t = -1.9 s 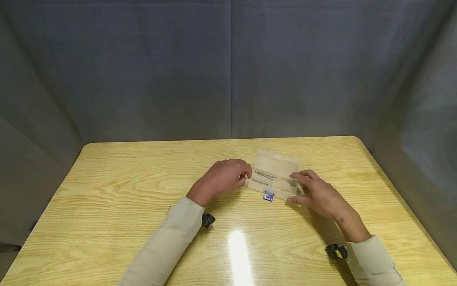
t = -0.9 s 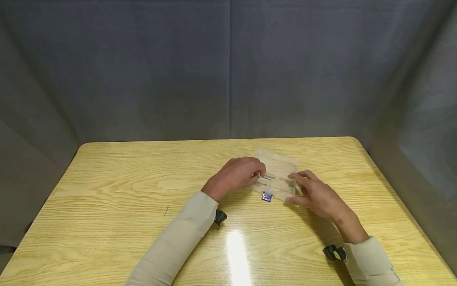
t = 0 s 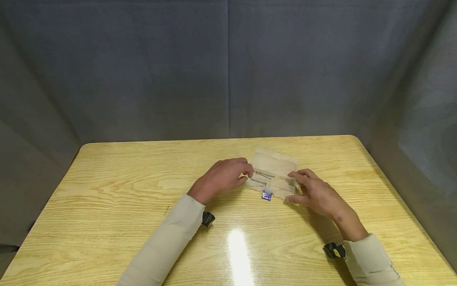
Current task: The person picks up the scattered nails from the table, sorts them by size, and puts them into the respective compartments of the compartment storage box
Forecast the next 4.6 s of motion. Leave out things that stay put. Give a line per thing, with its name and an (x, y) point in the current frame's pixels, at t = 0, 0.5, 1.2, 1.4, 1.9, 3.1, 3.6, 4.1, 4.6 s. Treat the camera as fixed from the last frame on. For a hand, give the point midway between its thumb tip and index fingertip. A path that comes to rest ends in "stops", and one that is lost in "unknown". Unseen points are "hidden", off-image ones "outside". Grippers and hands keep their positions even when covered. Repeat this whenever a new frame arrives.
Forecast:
left hand: (249, 177) (236, 180) (212, 185) (205, 189) (181, 198) (169, 208) (171, 206) (169, 206) (172, 203)

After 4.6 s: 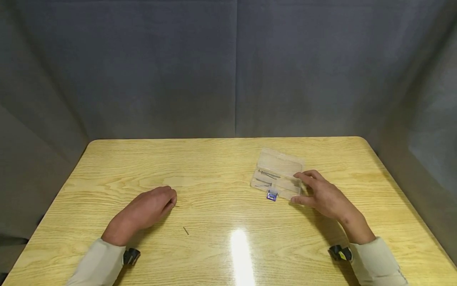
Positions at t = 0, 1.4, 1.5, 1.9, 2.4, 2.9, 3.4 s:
short metal nail: hidden (181, 208) (181, 208) (181, 207) (180, 207) (191, 202) (209, 196)
left hand: (177, 201) (181, 197) (181, 200) (179, 203) (179, 204) (188, 201) (203, 193)

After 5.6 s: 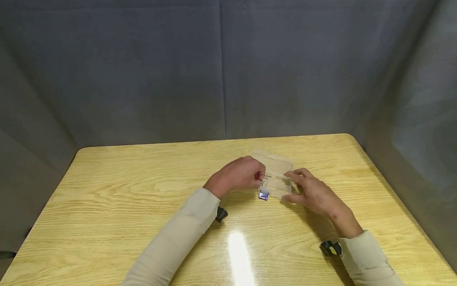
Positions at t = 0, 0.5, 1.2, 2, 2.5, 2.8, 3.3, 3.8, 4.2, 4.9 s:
short metal nail: (262, 181) (272, 180) (272, 183) stops
left hand: (256, 179) (265, 177) (270, 179) (254, 183) (237, 187) (226, 189) (211, 196) (189, 210) (183, 219) (182, 222)

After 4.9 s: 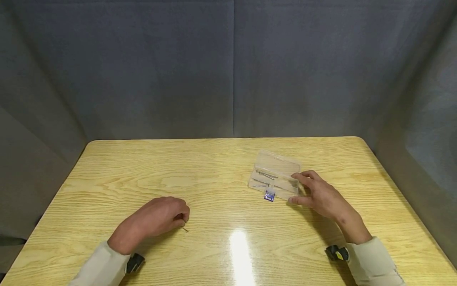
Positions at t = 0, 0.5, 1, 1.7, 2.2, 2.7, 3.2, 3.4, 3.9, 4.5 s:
left hand: (187, 219) (188, 223) (187, 222) (189, 222) (188, 221) (190, 219) (193, 217) (195, 216) (200, 213) (211, 206)

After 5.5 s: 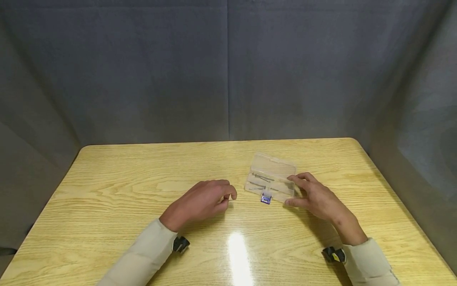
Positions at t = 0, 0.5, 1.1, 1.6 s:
left hand: (230, 197) (238, 193) (259, 185) (272, 181)

